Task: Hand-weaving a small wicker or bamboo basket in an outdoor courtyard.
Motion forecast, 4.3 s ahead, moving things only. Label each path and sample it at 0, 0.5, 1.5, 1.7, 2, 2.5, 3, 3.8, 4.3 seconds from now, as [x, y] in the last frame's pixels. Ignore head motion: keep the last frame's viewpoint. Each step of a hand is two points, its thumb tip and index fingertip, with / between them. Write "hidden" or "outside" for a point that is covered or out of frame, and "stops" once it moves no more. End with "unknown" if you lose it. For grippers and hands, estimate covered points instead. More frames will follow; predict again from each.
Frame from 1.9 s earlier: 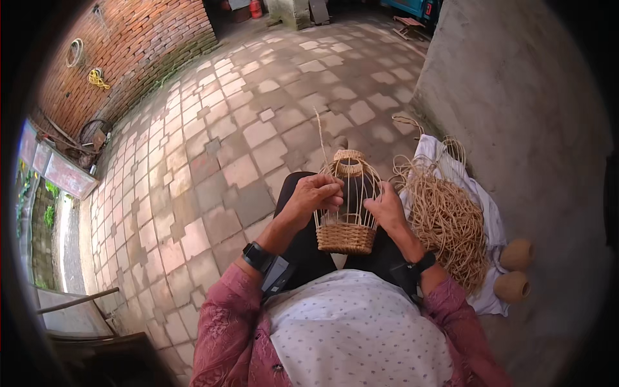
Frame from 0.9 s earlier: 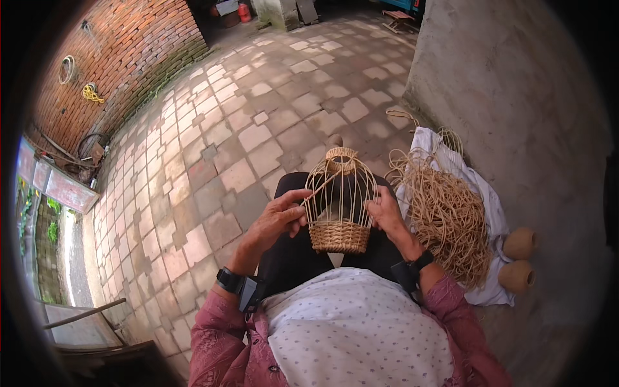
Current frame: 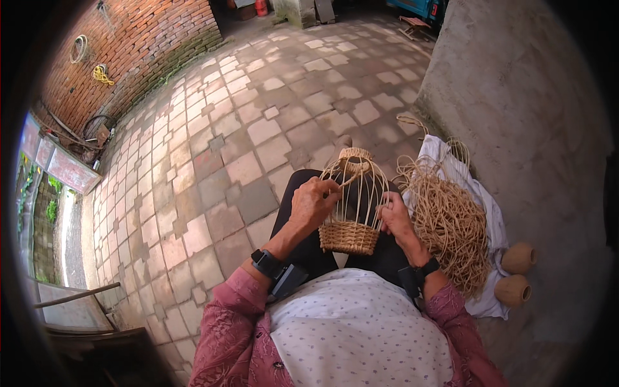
short tan weaving strand: [345, 183] [319, 189] [313, 178] [335, 179] [365, 188] [318, 211] [322, 175] [330, 215] [327, 218]
left hand: [332, 193]/[333, 190] [312, 208]/[311, 208] [331, 212]/[327, 211] [346, 197]/[346, 193] [349, 201]/[350, 190] [313, 210]/[315, 197] [331, 201]/[338, 189] [332, 223]/[345, 194] [322, 219]/[319, 218]
right hand: [380, 208]/[382, 196] [382, 210]/[383, 198] [364, 198]/[379, 178] [363, 199]/[379, 181] [363, 200]/[377, 183] [365, 202]/[378, 184] [370, 201]/[377, 190] [371, 201]/[377, 190] [377, 206]/[386, 204]

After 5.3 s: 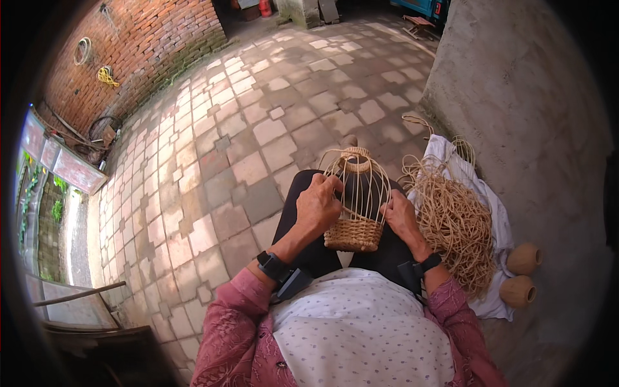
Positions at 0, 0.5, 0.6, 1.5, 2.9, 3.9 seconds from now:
short tan weaving strand: [335, 186] [333, 192] [332, 194] [334, 218] [341, 212] [306, 184]
left hand: [333, 201]/[339, 191] [330, 203]/[335, 184] [331, 205]/[333, 184] [329, 215]/[340, 207] [336, 210]/[331, 217] [323, 203]/[332, 202]
right hand: [385, 206]/[391, 203] [383, 207]/[390, 202] [383, 207]/[390, 202] [398, 210]/[392, 200] [376, 199]/[386, 185] [378, 199]/[384, 190]

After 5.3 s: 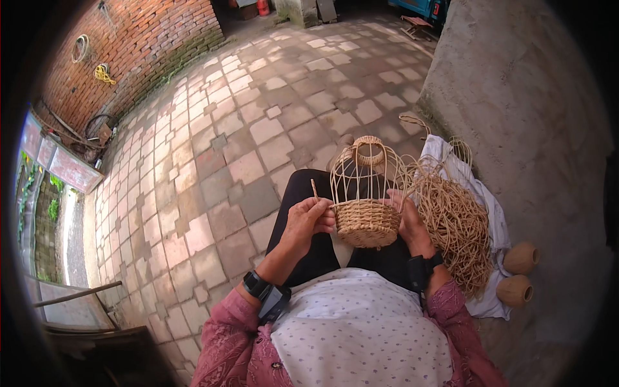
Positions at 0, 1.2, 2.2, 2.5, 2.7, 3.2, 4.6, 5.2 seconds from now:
small partly woven wicker basket: [368, 195] [373, 194] [351, 200] [350, 201] [351, 200] [347, 197] [333, 186] [358, 192]
short tan weaving strand: [315, 193] [343, 198] [342, 209] hidden hidden hidden hidden hidden
left hand: [326, 200]/[332, 203] [343, 198]/[341, 191] [337, 208]/[340, 202] [341, 209]/[345, 198] [334, 216]/[343, 202] [333, 218]/[333, 211] [319, 191]/[322, 198] [341, 214]/[344, 209]
right hand: [397, 194]/[388, 192] [401, 198]/[388, 193] [365, 196]/[376, 191] [364, 198]/[375, 193] [367, 198]/[377, 193] [371, 199]/[376, 196] [429, 191]/[422, 190] [419, 235]/[418, 236]

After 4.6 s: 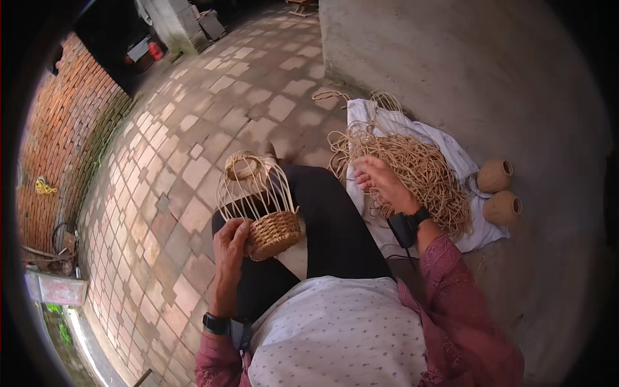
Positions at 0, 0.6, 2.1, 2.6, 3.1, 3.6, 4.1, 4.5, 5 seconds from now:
small partly woven wicker basket: [259, 207] [283, 204] [277, 214] [277, 214] [277, 214] [277, 214] [277, 214] [283, 209] [279, 208]
long tan weaving strand: hidden [375, 200] [226, 224] [257, 224] [239, 215] [213, 234] [228, 257] [223, 243] [231, 241]
left hand: [245, 221]/[252, 224] [271, 235]/[273, 228] [120, 245]/[126, 243] [239, 226]/[240, 209] [162, 248]/[167, 250] [120, 279]/[123, 279] [277, 245]/[277, 237] [240, 233]/[247, 232] [247, 226]/[251, 226]
right hand: [360, 164]/[355, 165] [380, 204]/[380, 205] [357, 188]/[355, 194] [274, 220]/[278, 211] [366, 175]/[364, 178] [371, 177]/[372, 179] [286, 232]/[289, 226] [284, 190]/[291, 176] [278, 187]/[287, 176]

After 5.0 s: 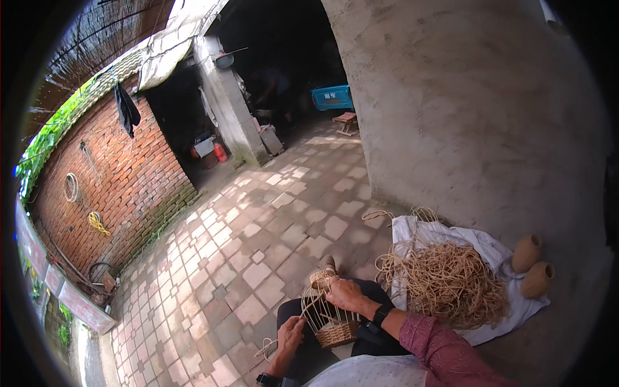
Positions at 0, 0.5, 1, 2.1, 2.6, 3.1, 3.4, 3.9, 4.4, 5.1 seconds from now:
left hand: [302, 320]/[305, 321] [318, 317]/[322, 320] [317, 323]/[320, 322] [320, 320]/[321, 321] [320, 324]/[318, 321] [328, 317]/[327, 313] [330, 315]/[329, 315] [333, 320]/[337, 318] [321, 323]/[322, 321] [336, 321]/[336, 322]
right hand: [330, 293]/[337, 285] [348, 295]/[349, 292] [339, 300]/[335, 294] [326, 308]/[326, 302] [325, 311]/[326, 310] [343, 290]/[343, 291] [326, 295]/[325, 295] [333, 299]/[327, 290] [351, 309]/[351, 308] [359, 306]/[357, 305]

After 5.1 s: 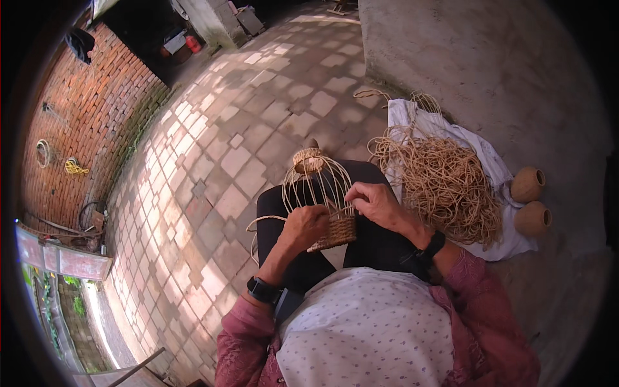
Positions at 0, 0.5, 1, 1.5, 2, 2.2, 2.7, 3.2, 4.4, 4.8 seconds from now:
left hand: [325, 216]/[325, 217] [315, 221]/[315, 222] [317, 211]/[316, 201] [320, 221]/[320, 215] [317, 227]/[313, 225] [314, 226]/[312, 227] [319, 222]/[314, 216] [320, 221]/[318, 211] [324, 225]/[321, 217] [318, 229]/[316, 226]
right hand: [355, 198]/[351, 196] [350, 203]/[347, 200] [339, 210]/[344, 210] [343, 210]/[340, 210] [349, 217]/[337, 215] [337, 218]/[326, 212] [310, 220]/[302, 214] [336, 214]/[334, 209] [336, 218]/[333, 214] [337, 220]/[333, 218]

